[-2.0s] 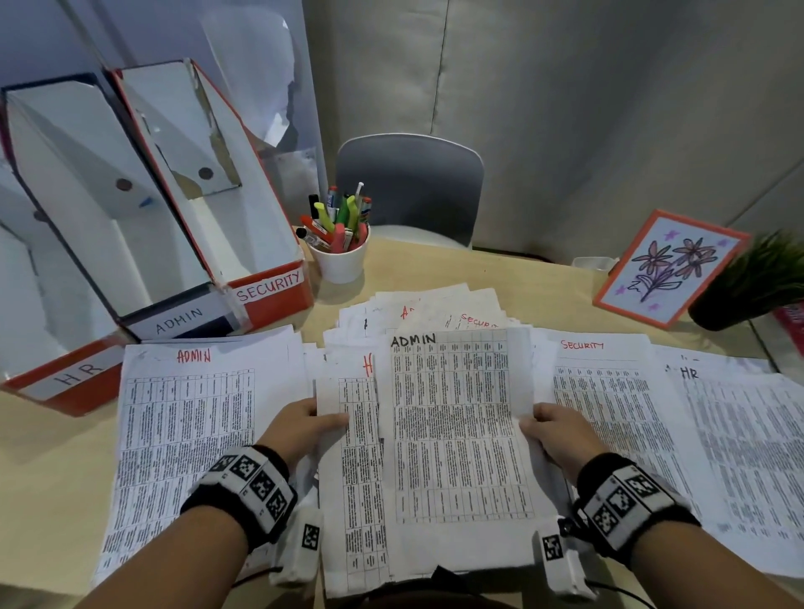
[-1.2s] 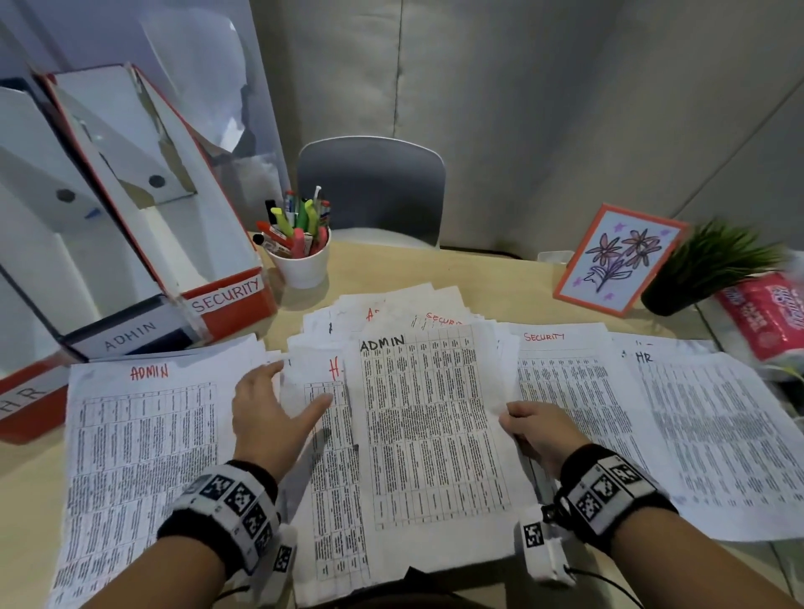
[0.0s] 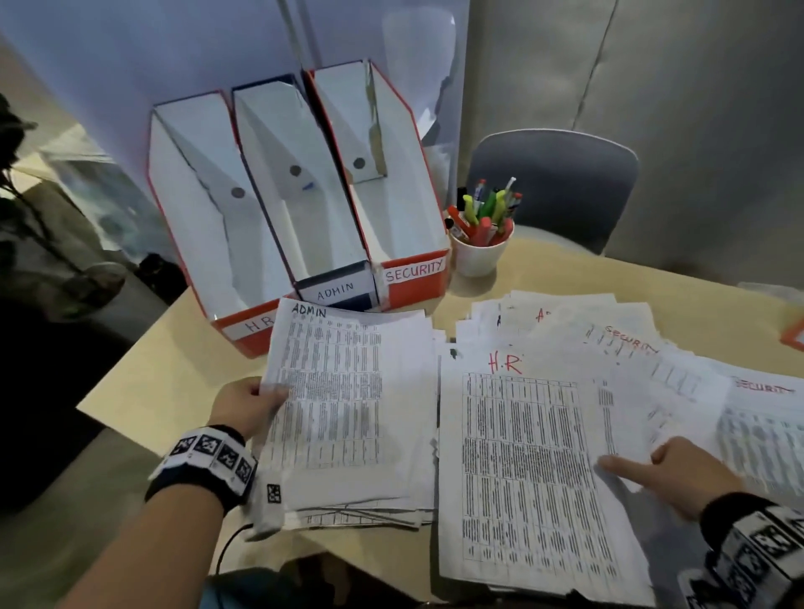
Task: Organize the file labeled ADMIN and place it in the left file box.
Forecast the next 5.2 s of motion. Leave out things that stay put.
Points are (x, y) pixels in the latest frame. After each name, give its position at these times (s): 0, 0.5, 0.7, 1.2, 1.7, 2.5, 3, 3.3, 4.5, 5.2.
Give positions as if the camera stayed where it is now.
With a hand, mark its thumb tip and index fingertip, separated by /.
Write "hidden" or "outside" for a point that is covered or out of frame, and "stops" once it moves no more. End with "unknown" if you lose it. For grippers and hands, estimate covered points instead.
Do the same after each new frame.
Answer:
sheet with black ADMIN heading: (345, 399) (371, 409) (352, 380) stops
sheet with red H.R heading: (530, 465) (548, 464) (559, 464) (641, 457) (611, 457) outside hidden hidden hidden outside
sheet with red ADMIN and black Admin headings: hidden hidden hidden (507, 437) (489, 427) hidden hidden hidden hidden (529, 445)
left hand: (287, 387)/(282, 393) (362, 360)/(341, 329) (457, 409)/(443, 386) (477, 427)/(467, 401) (478, 410)/(462, 404) unknown
right hand: (595, 460)/(663, 478) (619, 472)/(655, 473) (647, 474)/(666, 486) (746, 490)/(744, 480) (717, 490)/(708, 477) outside unknown

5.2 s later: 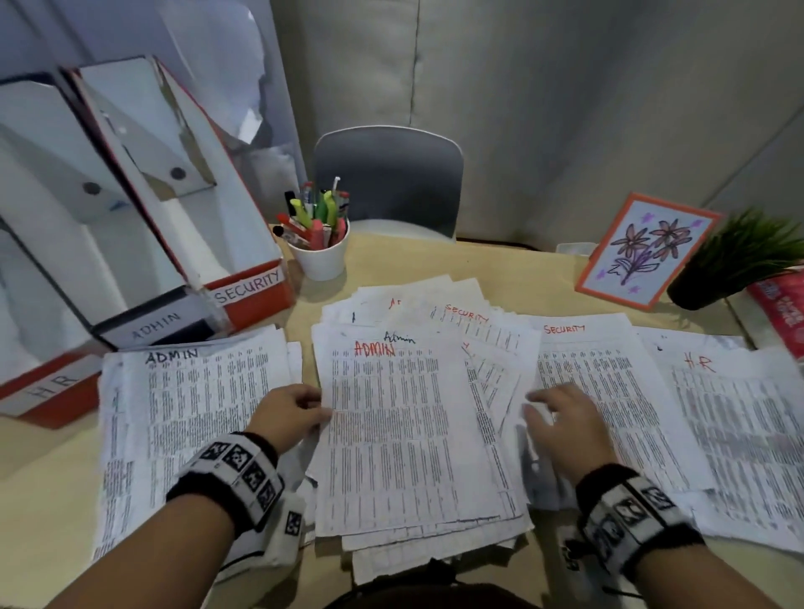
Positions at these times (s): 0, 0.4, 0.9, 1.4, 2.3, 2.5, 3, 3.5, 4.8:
sheet with red ADMIN and black Admin headings: (396, 433) (391, 423) (432, 485) (428, 449) (161, 458) (173, 453) (200, 446) (190, 424) (190, 424)
SECURITY sheet with red corner mark: hidden (418, 428) (418, 428) (418, 428) (418, 428) (418, 428) (425, 434) (470, 408) (636, 412)
sheet with red ADMIN heading: hidden hidden hidden hidden hidden hidden hidden (358, 459) (387, 445)
left hand: (329, 410)/(326, 401) (324, 424)/(331, 418) (330, 398)/(327, 394) (335, 400)/(322, 394) (85, 452)/(92, 458) (100, 455)/(104, 468) (154, 400)/(136, 383) (328, 404)/(313, 386) (324, 417)/(313, 385)
right hand: (525, 407)/(525, 399) (455, 421)/(467, 384) (491, 435)/(498, 434) (493, 426)/(487, 421) (441, 410)/(489, 413) (433, 417)/(486, 409) (461, 416)/(481, 400) (519, 417)/(512, 409) (720, 402)/(712, 404)

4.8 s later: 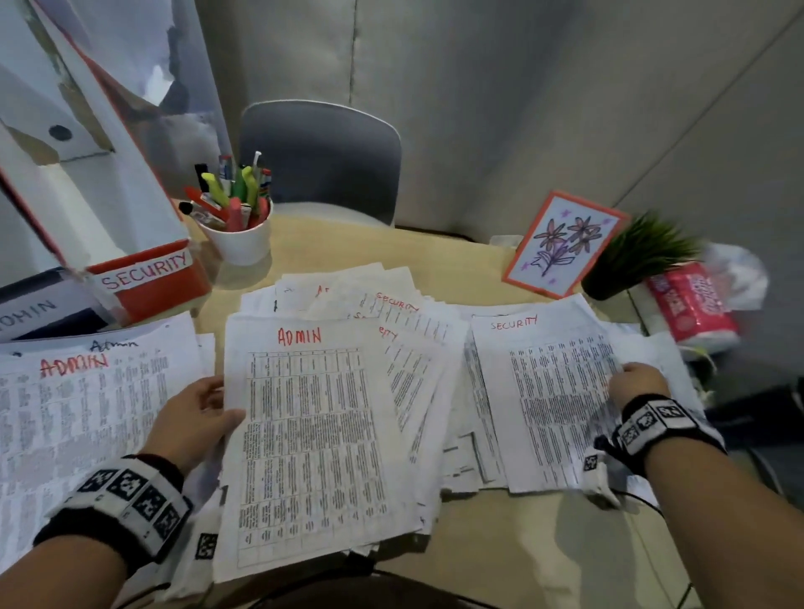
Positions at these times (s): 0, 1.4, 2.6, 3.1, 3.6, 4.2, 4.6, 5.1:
SECURITY sheet with red corner mark: (553, 396) (526, 390) stops
sheet with red ADMIN heading: (314, 439) (371, 460) (337, 499) (182, 461) (92, 465) (123, 453) (109, 461) (76, 445)
bunch of SECURITY sheets: (408, 383) (408, 383) (408, 383) (408, 383) (363, 435) (360, 439) (358, 445) (354, 432)
left hand: (244, 414)/(232, 380) (264, 395)/(247, 376) (283, 450)/(281, 447) (73, 464)/(93, 447) (3, 457)/outside (64, 452)/(49, 483) (44, 461)/outside (275, 400)/(275, 381)
right hand: (621, 384)/(615, 386) (430, 407)/(421, 401) (424, 392)/(435, 380) (402, 410)/(422, 402) (416, 402)/(430, 392) (421, 410)/(433, 412) (419, 412)/(414, 395) (420, 416)/(425, 411)

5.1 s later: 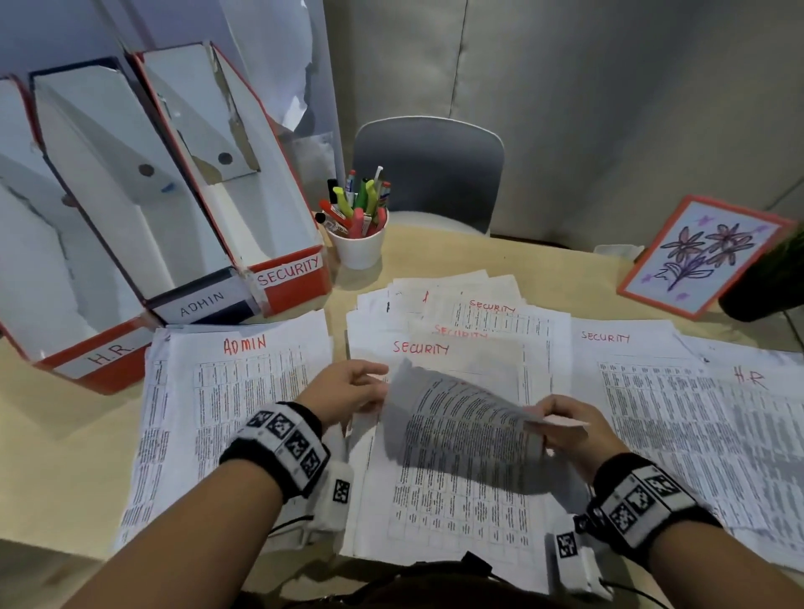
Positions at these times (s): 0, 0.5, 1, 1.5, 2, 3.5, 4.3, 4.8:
bunch of SECURITY sheets: (459, 433) (468, 470) (459, 434) (455, 471) (455, 480) (463, 459) (463, 423) (478, 346)
left hand: (387, 393)/(386, 376) (378, 398)/(359, 379) (370, 430)/(384, 380) (400, 437)/(407, 430) (398, 456)/(410, 447) (397, 418)/(404, 426) (401, 389)/(395, 399) (400, 316)/(405, 305)
right hand: (526, 427)/(533, 422) (532, 444)/(534, 443) (508, 420)/(509, 412) (551, 411)/(547, 400) (519, 404)/(554, 393) (545, 400)/(567, 396) (548, 413)/(533, 395) (540, 351)/(542, 332)

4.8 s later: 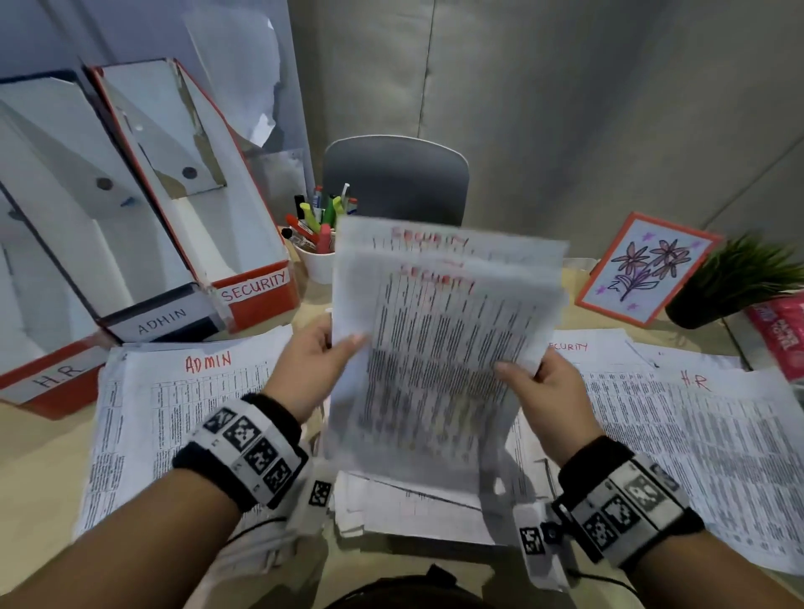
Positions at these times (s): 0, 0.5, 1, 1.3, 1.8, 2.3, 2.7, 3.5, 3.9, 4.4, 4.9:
bunch of SECURITY sheets: (437, 358) (440, 358) (539, 359) (686, 390) (645, 414) (636, 411) (611, 403) stops
sheet with red SECURITY heading: (439, 407) (439, 407) (439, 407) (439, 407) (439, 407) (439, 407) (439, 405) (448, 453) (437, 452) (437, 445) (663, 425)
sheet with black HR heading: hidden hidden hidden hidden hidden hidden hidden (424, 383) (424, 383) (424, 383) (402, 445)
left hand: (364, 330)/(369, 319) (369, 362)/(373, 345) (375, 383)/(380, 378) (317, 408)/(322, 406) (317, 408)/(319, 401) (327, 399)/(327, 394) (352, 398)/(338, 386) (357, 386)/(340, 379) (339, 380)/(345, 377) (342, 384)/(347, 383) (344, 396)/(347, 391)
right hand: (498, 361)/(500, 343) (487, 380)/(485, 345) (579, 372)/(566, 371) (750, 414)/(743, 421) (666, 411)/(665, 427) (625, 395)/(626, 395) (494, 392)/(520, 394) (515, 439)/(514, 435) (494, 425)/(495, 424) (498, 421)/(497, 416) (733, 394)/(732, 415)

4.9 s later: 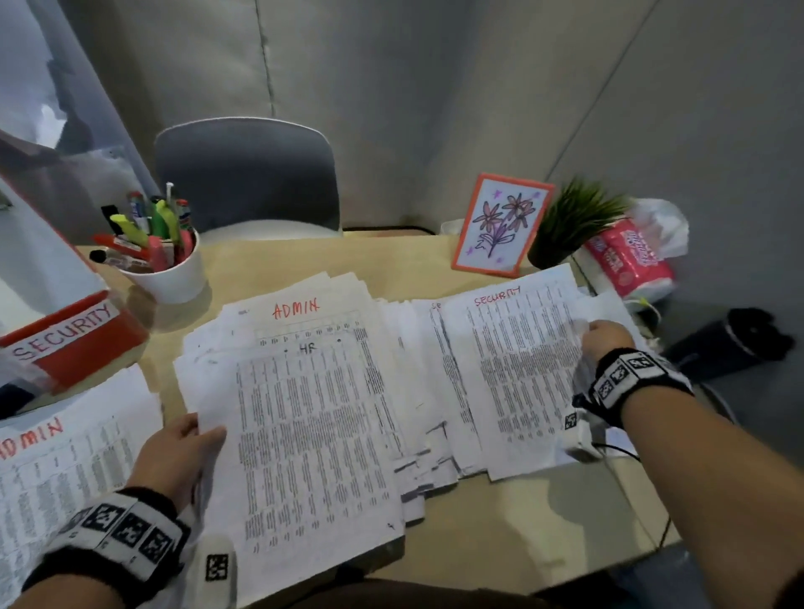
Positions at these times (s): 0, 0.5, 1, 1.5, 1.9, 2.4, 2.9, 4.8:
sheet with red SECURITY heading: (528, 370) (489, 366) stops
sheet with black HR heading: (301, 458) (299, 453) (306, 455) (316, 472) (316, 476) (329, 466) (328, 469) hidden
sheet with red ADMIN heading: (308, 324) (308, 324) (308, 324) (308, 324) (308, 324) (270, 344) (282, 345) hidden
left hand: (223, 428)/(226, 420) (218, 428)/(219, 424) (229, 438)/(234, 434) (235, 449)/(248, 440) (231, 394)/(210, 389) (207, 431)/(214, 407) (211, 440)/(223, 433) unknown
right hand: (583, 323)/(586, 340) (557, 341)/(549, 339) (487, 346)/(486, 323) (378, 427)/(374, 416) (378, 431)/(378, 429) (393, 406)/(382, 402) (394, 409)/(385, 408) unknown

